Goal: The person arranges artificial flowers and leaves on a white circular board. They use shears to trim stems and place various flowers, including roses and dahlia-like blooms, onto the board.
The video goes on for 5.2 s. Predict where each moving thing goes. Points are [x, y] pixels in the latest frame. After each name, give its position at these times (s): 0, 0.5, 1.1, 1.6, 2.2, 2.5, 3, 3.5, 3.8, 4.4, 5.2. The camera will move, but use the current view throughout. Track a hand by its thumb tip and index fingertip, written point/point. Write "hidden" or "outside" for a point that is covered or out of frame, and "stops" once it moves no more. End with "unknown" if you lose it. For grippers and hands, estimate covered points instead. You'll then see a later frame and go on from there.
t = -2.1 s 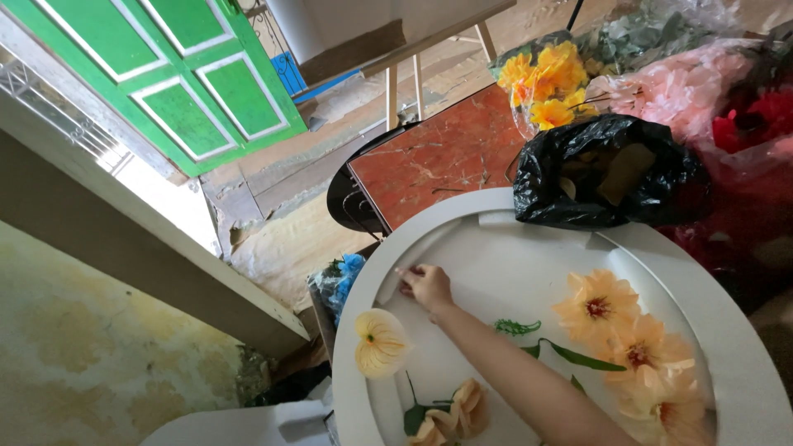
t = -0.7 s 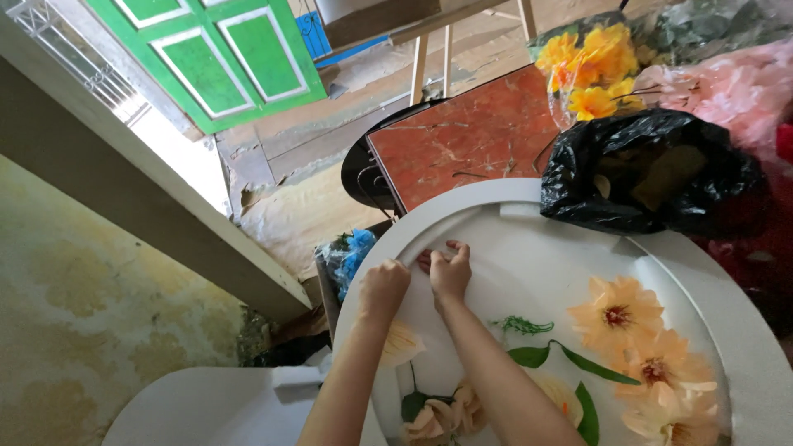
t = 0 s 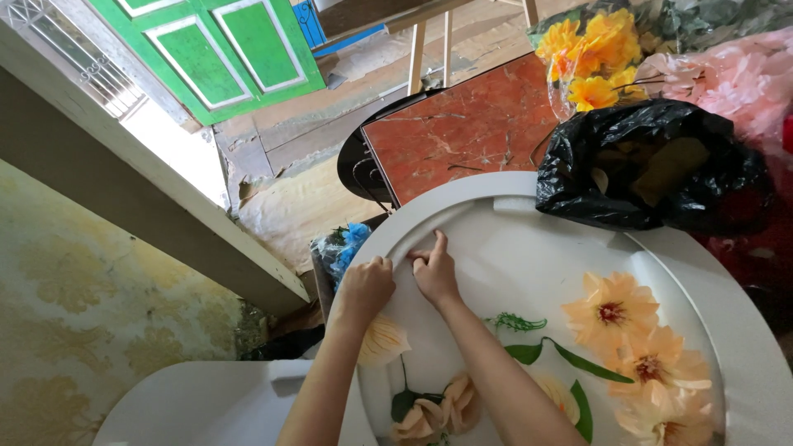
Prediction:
left hand: [384, 278]/[383, 277] [391, 271]/[375, 270] [323, 367]/[326, 364] [322, 373]/[323, 369] [328, 368]/[327, 366] [327, 367]/[332, 362] [327, 365]/[331, 360] [325, 364]/[328, 359] [322, 361]/[326, 357] stops
right hand: [423, 261]/[436, 231] [426, 261]/[429, 240] [384, 285]/[384, 264] [393, 289]/[375, 266] [374, 285]/[405, 242] [374, 270]/[401, 239] [374, 267]/[394, 240] [386, 277]/[397, 251] [404, 270]/[396, 254] [388, 270]/[384, 259] [401, 263]/[415, 237]

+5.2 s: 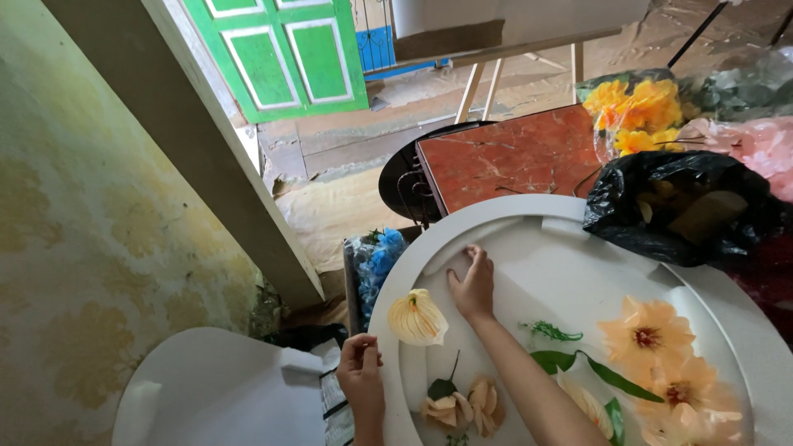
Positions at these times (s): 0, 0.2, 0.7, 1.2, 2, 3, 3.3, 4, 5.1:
left hand: [371, 344]/[376, 340] [371, 344]/[375, 340] [370, 346]/[375, 343] [375, 344]/[377, 340] [390, 342]/[390, 327] [364, 345]/[358, 332] [369, 342]/[369, 332] [373, 345]/[378, 337] [376, 342]/[381, 336]
right hand: [449, 270]/[467, 248] [445, 274]/[465, 245] [441, 275]/[451, 255] [417, 285]/[433, 264] [430, 282]/[430, 270] [424, 279]/[454, 253] [425, 279]/[465, 250] [440, 270]/[451, 250] [427, 286]/[443, 254]

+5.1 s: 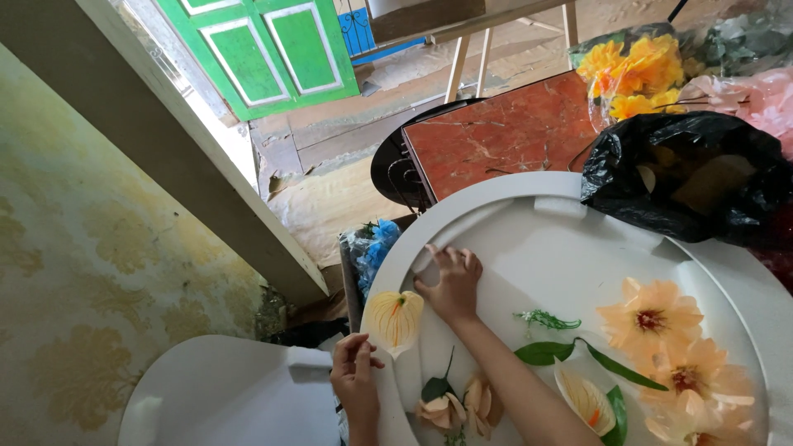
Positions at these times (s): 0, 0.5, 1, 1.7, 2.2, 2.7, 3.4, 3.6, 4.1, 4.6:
cream anthurium flower: [393, 321] [393, 321] [389, 325] [385, 284] [385, 295] [532, 165] [555, 172] [564, 166] [566, 179] [570, 186]
left hand: [363, 343]/[368, 336] [363, 344]/[368, 337] [362, 344]/[367, 338] [360, 346]/[343, 326] [361, 348]/[363, 338] stops
right hand: [416, 280]/[429, 246] [434, 276]/[421, 264] [410, 310]/[388, 307] [389, 292]/[403, 293] [398, 295]/[404, 301] [541, 179]/[538, 186] [559, 184]/[557, 198] [571, 182]/[566, 200] [570, 195]/[571, 211] [639, 214]/[659, 188]

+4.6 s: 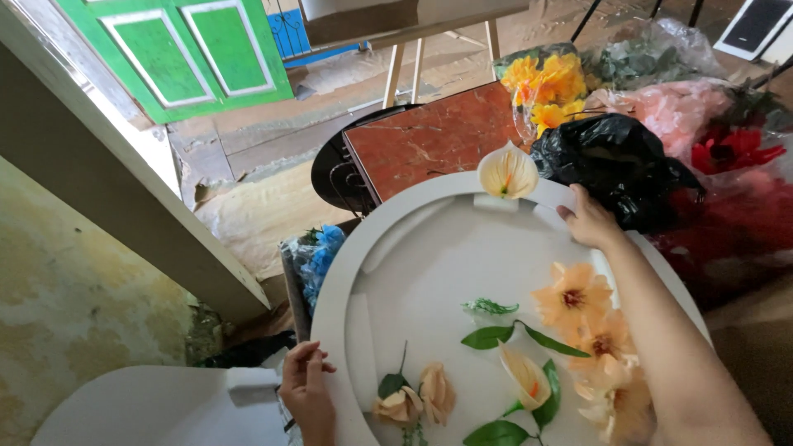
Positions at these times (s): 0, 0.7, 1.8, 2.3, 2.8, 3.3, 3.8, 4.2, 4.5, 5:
peach rose: [436, 393] [436, 393] [437, 406] [469, 388] [465, 424] [484, 415] [526, 233] [511, 219] [512, 226] [503, 220]
left hand: [315, 351]/[318, 344] [319, 356]/[314, 343] [366, 363]/[350, 341] [416, 426]/[413, 376] [440, 412]/[441, 412] [441, 406]/[444, 400] [353, 372]/[360, 370] stops
right hand: [560, 207]/[574, 184] [628, 291]/[619, 279] [446, 404]/[425, 396] [474, 378]/[466, 388] [463, 417]/[451, 409] [474, 418]/[469, 400] [530, 238]/[526, 235] [518, 221]/[517, 217] [515, 224]/[518, 221] [523, 221]/[506, 205]

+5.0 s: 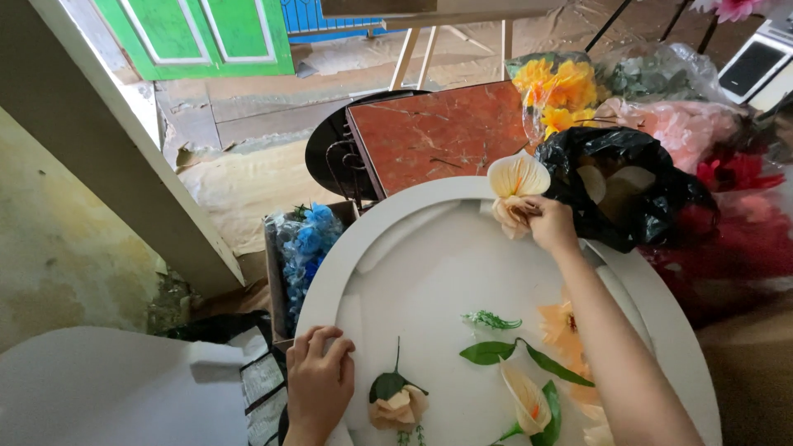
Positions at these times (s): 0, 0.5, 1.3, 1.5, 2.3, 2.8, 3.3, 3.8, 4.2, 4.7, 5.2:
cream anthurium flower: [518, 177] [518, 177] [518, 177] [518, 177] [518, 177] [516, 182] [526, 172] [442, 318] [432, 351] stops
peach rose: [513, 214] [514, 215] [518, 219] [518, 217] [522, 212] [527, 219] [527, 219] [527, 219] [523, 214] [517, 211] [534, 212]
peach rose with leaves and green sprigs: [398, 405] [398, 405] [398, 405] [398, 405] [398, 405] [398, 405] [398, 405] [398, 405] [398, 405] [398, 405] [416, 401]
left hand: [344, 353]/[350, 350] [344, 351]/[352, 349] [344, 352]/[351, 350] [346, 354]/[353, 350] [349, 351]/[353, 349] [352, 360]/[356, 356] [356, 358]/[360, 353] [355, 355]/[359, 351] [356, 355]/[358, 352] [354, 355]/[357, 352] [416, 422]/[422, 375]
right hand: [534, 218]/[518, 200] [529, 215]/[512, 204] [525, 213]/[517, 202] [531, 213]/[518, 205] [534, 213]/[520, 195] [531, 200]/[522, 197] [526, 189]/[532, 194] [478, 273]/[469, 253] [538, 207]/[518, 200] [515, 207]/[519, 187] [517, 443]/[497, 408]

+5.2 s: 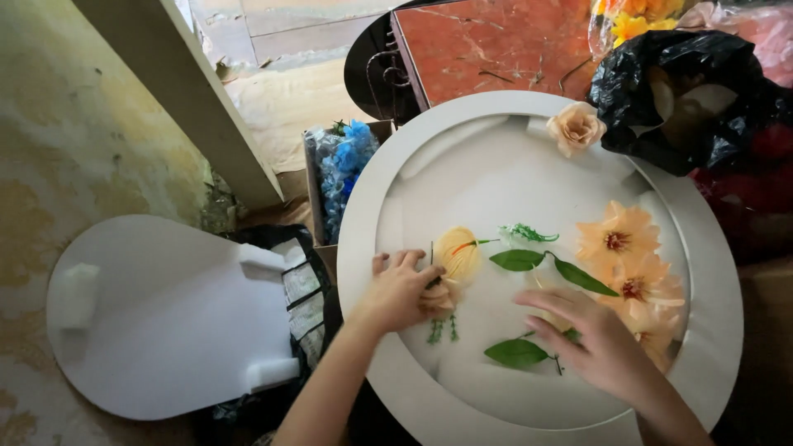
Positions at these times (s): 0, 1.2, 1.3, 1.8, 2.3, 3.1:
peach rose with leaves and green sprigs: [437, 297] [525, 352] [524, 350] [506, 330] [515, 330] [512, 311]
left hand: [436, 314]/[445, 276] [535, 375]/[551, 328] [527, 371]/[548, 333] [531, 345]/[539, 347] [524, 345]/[537, 331] [514, 328]/[526, 307]
right hand: [529, 329]/[515, 300] [534, 369]/[539, 342] [533, 381]/[544, 346] [561, 352]/[551, 323] [544, 364]/[539, 357] [515, 366]/[520, 352]

